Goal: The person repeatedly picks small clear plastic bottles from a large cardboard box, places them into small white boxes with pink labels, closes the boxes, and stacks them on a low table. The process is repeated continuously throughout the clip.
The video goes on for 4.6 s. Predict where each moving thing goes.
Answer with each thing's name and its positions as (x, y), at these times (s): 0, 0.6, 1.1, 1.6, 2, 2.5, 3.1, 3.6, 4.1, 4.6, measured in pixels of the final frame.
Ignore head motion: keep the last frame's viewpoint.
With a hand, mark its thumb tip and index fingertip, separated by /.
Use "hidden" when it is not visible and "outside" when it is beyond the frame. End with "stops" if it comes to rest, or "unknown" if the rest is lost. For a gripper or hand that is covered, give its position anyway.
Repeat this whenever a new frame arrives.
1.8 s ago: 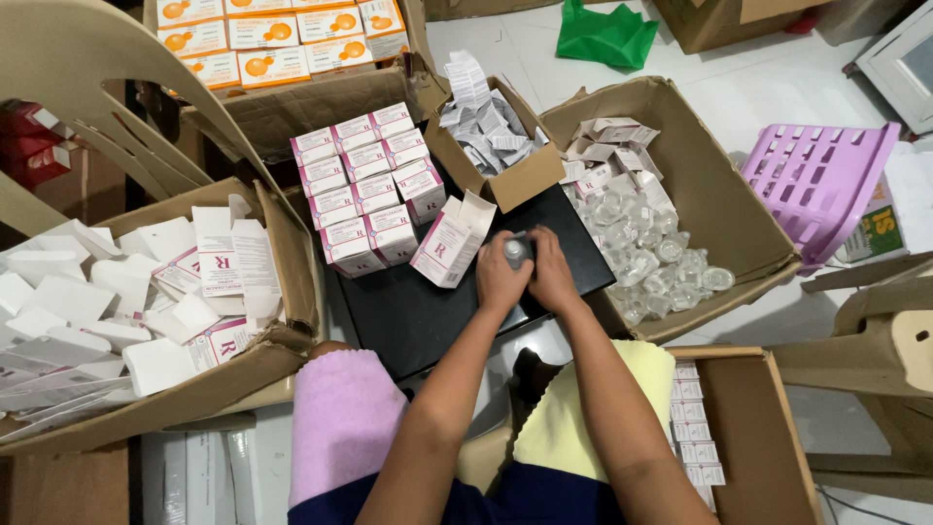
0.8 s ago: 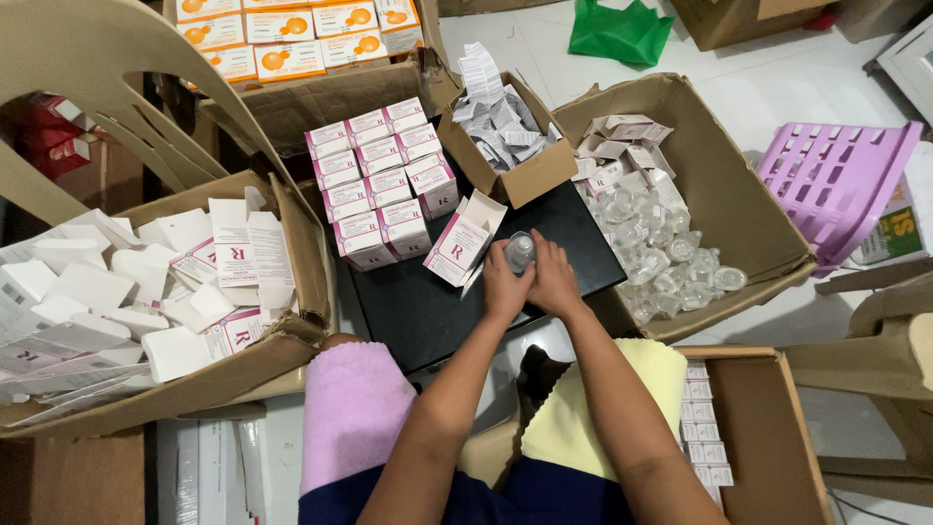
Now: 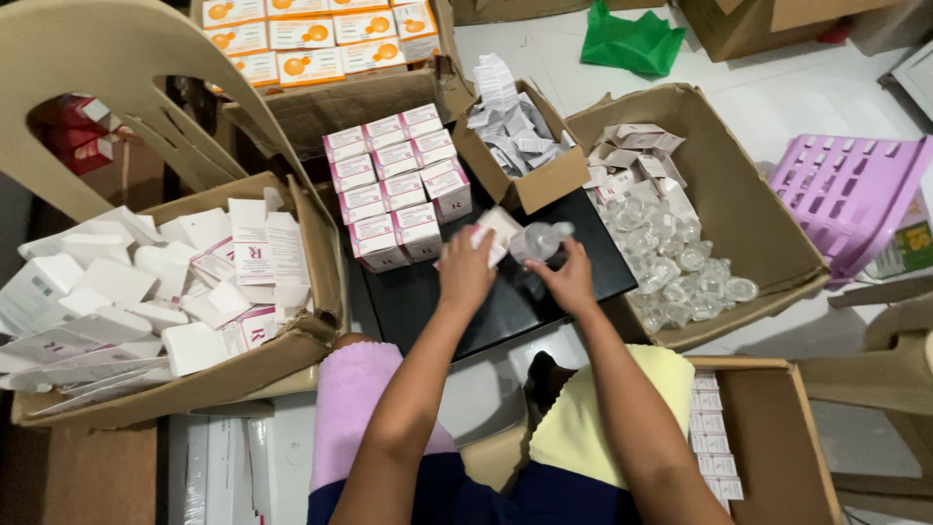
small clear plastic bottle: (538, 242) (525, 263) (504, 292) (496, 280) (494, 278) (485, 275) hidden hidden (498, 275) (495, 272)
white box with pink label: (488, 239) (499, 281) (510, 295) (500, 287) (495, 284) (491, 277) stops
left hand: (492, 271)/(491, 228) (497, 310)/(482, 266) (497, 312)/(493, 266) (493, 307)/(485, 258) (492, 305)/(480, 254) (497, 303)/(479, 251) (495, 306)/(482, 253) (500, 302)/(481, 252) (503, 302)/(485, 253) (497, 300)/(476, 248)
right hand: (527, 265)/(549, 240) (516, 283)/(532, 236) (521, 314)/(506, 268) (503, 303)/(500, 260) (503, 300)/(491, 262) (515, 305)/(484, 295) (510, 304)/(499, 296) (513, 291)/(494, 266) (528, 297)/(506, 289) (518, 307)/(496, 298)

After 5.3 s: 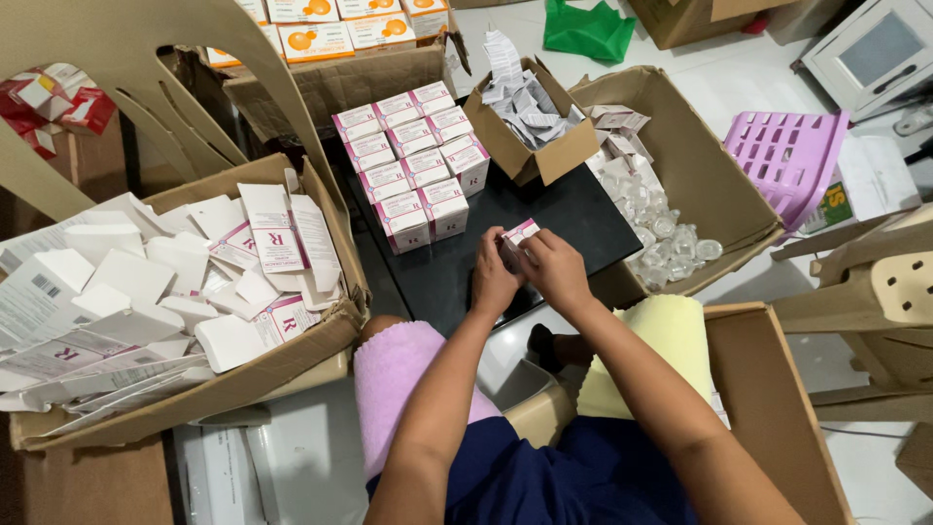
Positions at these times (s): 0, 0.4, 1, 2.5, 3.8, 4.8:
white box with pink label: (519, 244) (518, 240) (489, 199) (469, 196) stops
small clear plastic bottle: hidden hidden hidden hidden (554, 242) (536, 265)
left hand: (527, 259)/(499, 227) (515, 255)/(499, 226) (470, 248)/(428, 215) (619, 247)/(619, 238) (569, 258)/(550, 226) (552, 286)/(528, 253)
right hand: (523, 255)/(526, 248) (515, 260)/(519, 252) (510, 207)/(502, 198) (586, 252)/(591, 236) (558, 192)/(561, 187) (576, 153)/(571, 147)

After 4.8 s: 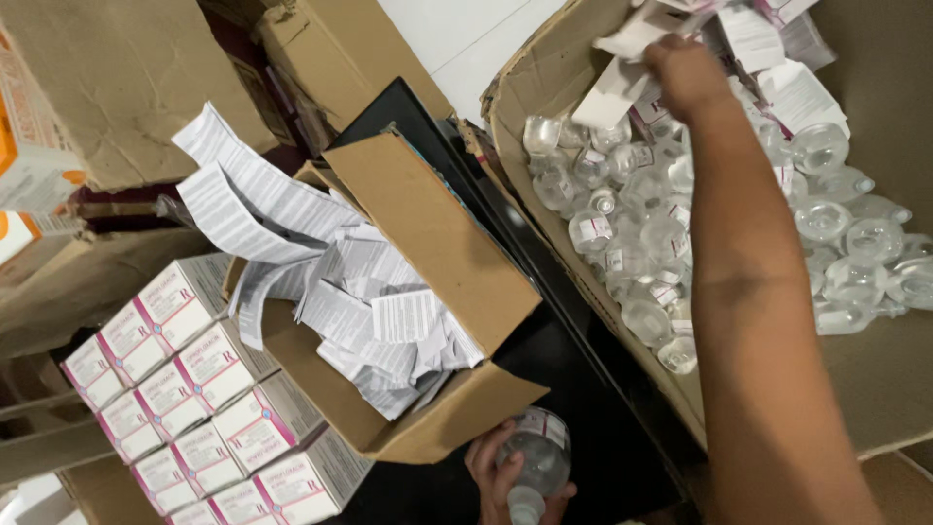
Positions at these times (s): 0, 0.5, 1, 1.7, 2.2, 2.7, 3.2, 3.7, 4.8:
small clear plastic bottle: (534, 461) (561, 424) (548, 493) outside stops
white box with pink label: (659, 90) (820, 175) outside outside outside outside outside outside outside
white box with pink label: hidden (817, 255) outside (272, 432) (248, 427) stops
left hand: (570, 476)/(516, 449) (596, 447)/(530, 419) outside outside/(296, 520) outside outside outside outside outside
right hand: (656, 74)/(647, 62) outside outside outside outside outside outside outside (483, 262)/(497, 249)

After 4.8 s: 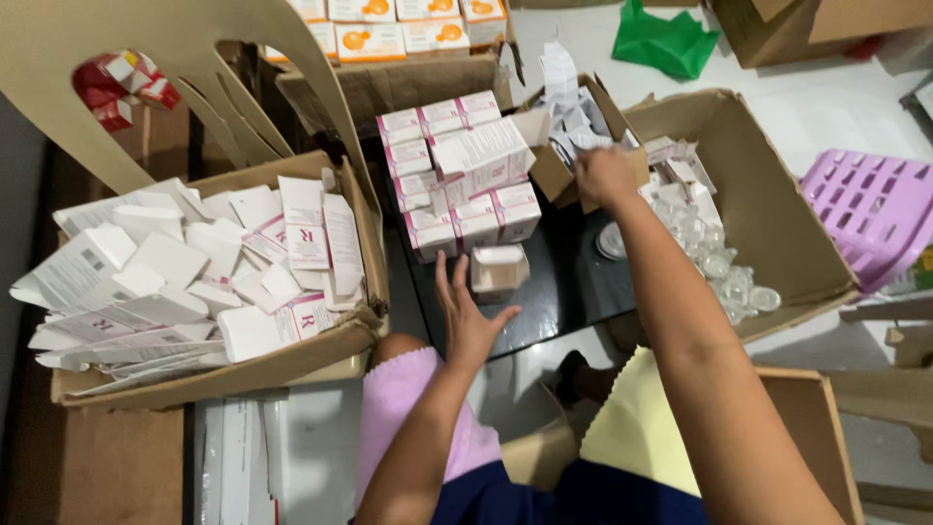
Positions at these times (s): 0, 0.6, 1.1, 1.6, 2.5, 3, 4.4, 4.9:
small clear plastic bottle: (612, 242) (612, 242) (627, 235) (599, 258) (596, 251) (589, 247) (555, 277) (538, 305)
white box with pink label: (497, 273) (497, 273) (497, 273) (497, 273) (497, 273) (497, 273) (531, 292) (539, 308)
folded paper leaflet: (590, 144) (675, 169) (645, 242) (595, 241) (610, 256) hidden hidden hidden
left hand: (519, 310)/(460, 258) (587, 324)/(585, 298) (619, 255)/(619, 206) (599, 282)/(587, 240) (609, 274)/(588, 233) (601, 265)/(561, 229) (527, 321)/(516, 269) (522, 326)/(525, 274)
right hand: (578, 165)/(582, 167) (678, 189)/(686, 183) (639, 262)/(649, 231) (621, 266)/(606, 239) (613, 267)/(613, 246) (589, 284)/(611, 239) (551, 304)/(561, 254) (556, 325)/(532, 282)

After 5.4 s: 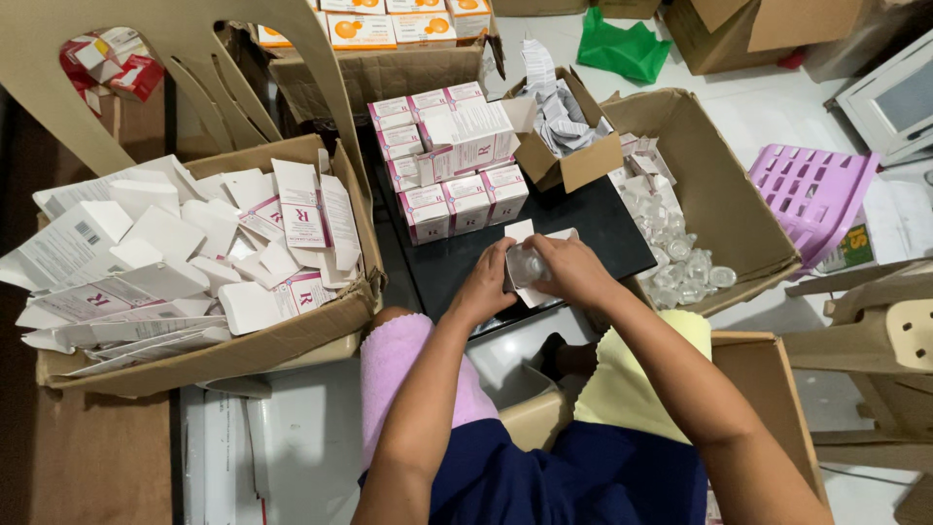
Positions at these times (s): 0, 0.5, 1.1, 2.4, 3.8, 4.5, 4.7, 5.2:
white box with pink label: (529, 270) (522, 261) (522, 254) (517, 253) (523, 252) (523, 250) (527, 249) (550, 235)
left hand: (514, 293)/(513, 242) (520, 291)/(507, 235) (524, 279)/(503, 227) (525, 279)/(504, 226) (533, 270)/(505, 232) (530, 267)/(500, 234) (526, 275)/(507, 231) (475, 243)/(448, 213)
right hand: (536, 284)/(529, 246) (527, 273)/(519, 245) (543, 282)/(523, 263) (523, 260)/(516, 255) (523, 256)/(528, 240) (519, 274)/(520, 258) (517, 280)/(520, 257) (566, 254)/(557, 225)

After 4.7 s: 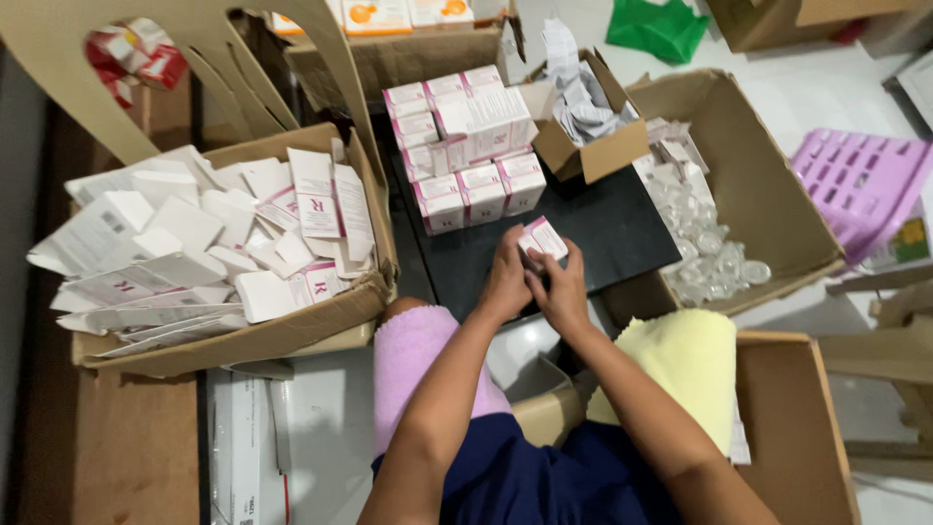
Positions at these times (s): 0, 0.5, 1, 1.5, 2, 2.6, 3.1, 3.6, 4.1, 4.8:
white box with pink label: (541, 244) (566, 229) (572, 227) (461, 85) (397, 73) (406, 68) stops
white box with pink label: (485, 124) (485, 124) (506, 122) (372, 178) (371, 181) (426, 175) (553, 217) (547, 240) (554, 225) (525, 218)
left hand: (539, 269)/(520, 224) (487, 235)/(461, 204) (497, 144)/(491, 84) (391, 186)/(351, 173) (383, 187)/(359, 177) (421, 200)/(404, 165) (551, 241)/(531, 190) (549, 251)/(537, 202) (520, 248)/(508, 182) (546, 248)/(495, 216)
right hand: (529, 274)/(532, 251) (581, 250)/(573, 220) (577, 247)/(579, 217) (478, 106)/(472, 64) (409, 85)/(394, 53) (450, 97)/(442, 48) (584, 217)/(595, 183) (590, 221)/(585, 210) (585, 207)/(590, 192) (588, 203)/(606, 180)

